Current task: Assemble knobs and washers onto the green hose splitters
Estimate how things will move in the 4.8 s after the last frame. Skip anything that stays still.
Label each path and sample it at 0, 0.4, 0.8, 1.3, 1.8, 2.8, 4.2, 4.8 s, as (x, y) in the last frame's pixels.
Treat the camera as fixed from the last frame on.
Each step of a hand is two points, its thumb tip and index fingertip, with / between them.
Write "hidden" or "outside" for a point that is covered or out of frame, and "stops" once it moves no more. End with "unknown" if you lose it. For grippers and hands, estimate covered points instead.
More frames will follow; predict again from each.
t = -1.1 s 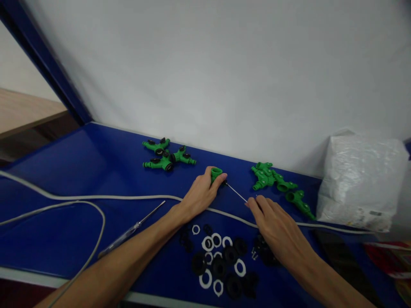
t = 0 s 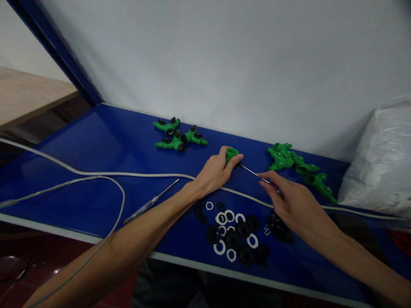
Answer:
right hand: (262, 184)/(254, 179) (268, 182)/(259, 170) (261, 183)/(256, 181) (266, 180)/(260, 170) (277, 189)/(256, 177) (270, 184)/(257, 173) (262, 173)/(257, 185) (264, 179)/(262, 191)

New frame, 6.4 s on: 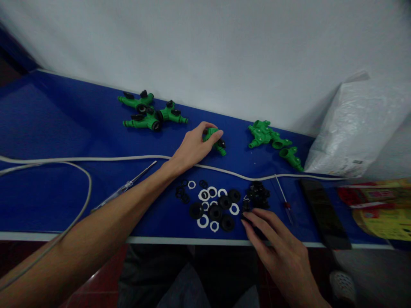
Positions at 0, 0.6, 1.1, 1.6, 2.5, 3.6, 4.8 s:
black valve knob: (246, 216) (268, 204) (254, 186) (224, 146) (214, 142) hidden hidden
left hand: (222, 132)/(217, 130) (222, 125)/(222, 133) (225, 123)/(229, 135) (224, 115)/(229, 133) (224, 119)/(226, 141) (215, 124)/(220, 138) (212, 114)/(219, 128)
right hand: (251, 228)/(241, 221) (267, 208)/(272, 197) (260, 183)/(255, 186) (219, 150)/(223, 143) (219, 147)/(209, 142) (223, 156)/(201, 158) (214, 143)/(208, 150)

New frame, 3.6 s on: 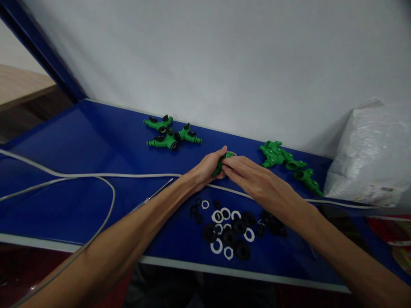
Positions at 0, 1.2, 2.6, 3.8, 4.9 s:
green hose splitter: (223, 163) (226, 156) (230, 156) (231, 156) (228, 158)
left hand: (228, 146)/(234, 159) (227, 138)/(233, 150) (230, 141)/(236, 151) (231, 142)/(240, 152) (229, 137)/(238, 148)
right hand: (237, 178)/(216, 178) (229, 164)/(222, 170) (223, 165)/(223, 172) (229, 166)/(227, 168) (240, 169)/(236, 165)

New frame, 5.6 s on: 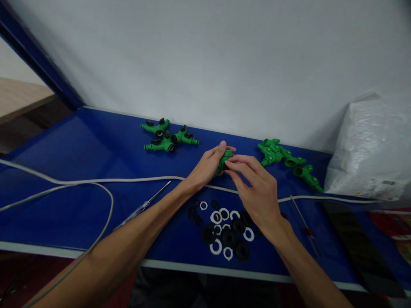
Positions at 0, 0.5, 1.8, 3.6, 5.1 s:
black valve knob: (226, 166) hidden hidden (218, 156) (224, 165)
small metal screw: hidden hidden hidden (259, 221) (228, 166)
right hand: (231, 169)/(224, 167) (231, 175)/(215, 170) (227, 171)/(223, 173) (265, 220)/(257, 219) (229, 169)/(232, 169)

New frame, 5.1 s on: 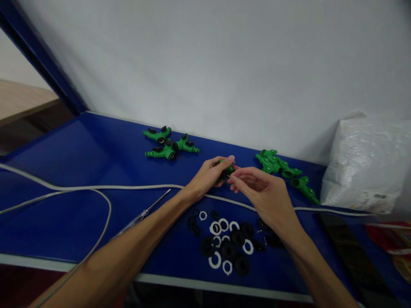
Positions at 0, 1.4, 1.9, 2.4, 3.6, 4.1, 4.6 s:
red-handled screwdriver: (293, 214) (293, 214) (302, 229) (310, 240) (264, 184) (261, 185) (254, 179)
left hand: (237, 155)/(237, 168) (235, 156)/(236, 164) (234, 154)/(238, 164) (230, 155)/(238, 164) (232, 158)/(237, 167) (232, 158)/(237, 166) (227, 157)/(235, 166)
right hand: (230, 179)/(233, 179) (227, 174)/(230, 177) (243, 183)/(244, 181) (317, 254)/(315, 250) (270, 191)/(263, 184) (267, 191)/(258, 183) (274, 189)/(253, 183)

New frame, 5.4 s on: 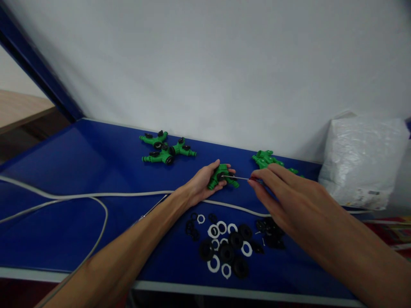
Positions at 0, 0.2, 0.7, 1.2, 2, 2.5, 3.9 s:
red-handled screwdriver: (252, 181) (253, 182) (253, 185) (253, 187) (238, 177) stops
right hand: (254, 184)/(247, 181) (255, 185)/(249, 184) (257, 192)/(250, 185) (257, 190)/(252, 187) (257, 184)/(242, 184) (257, 176)/(239, 177) (257, 176)/(247, 183)

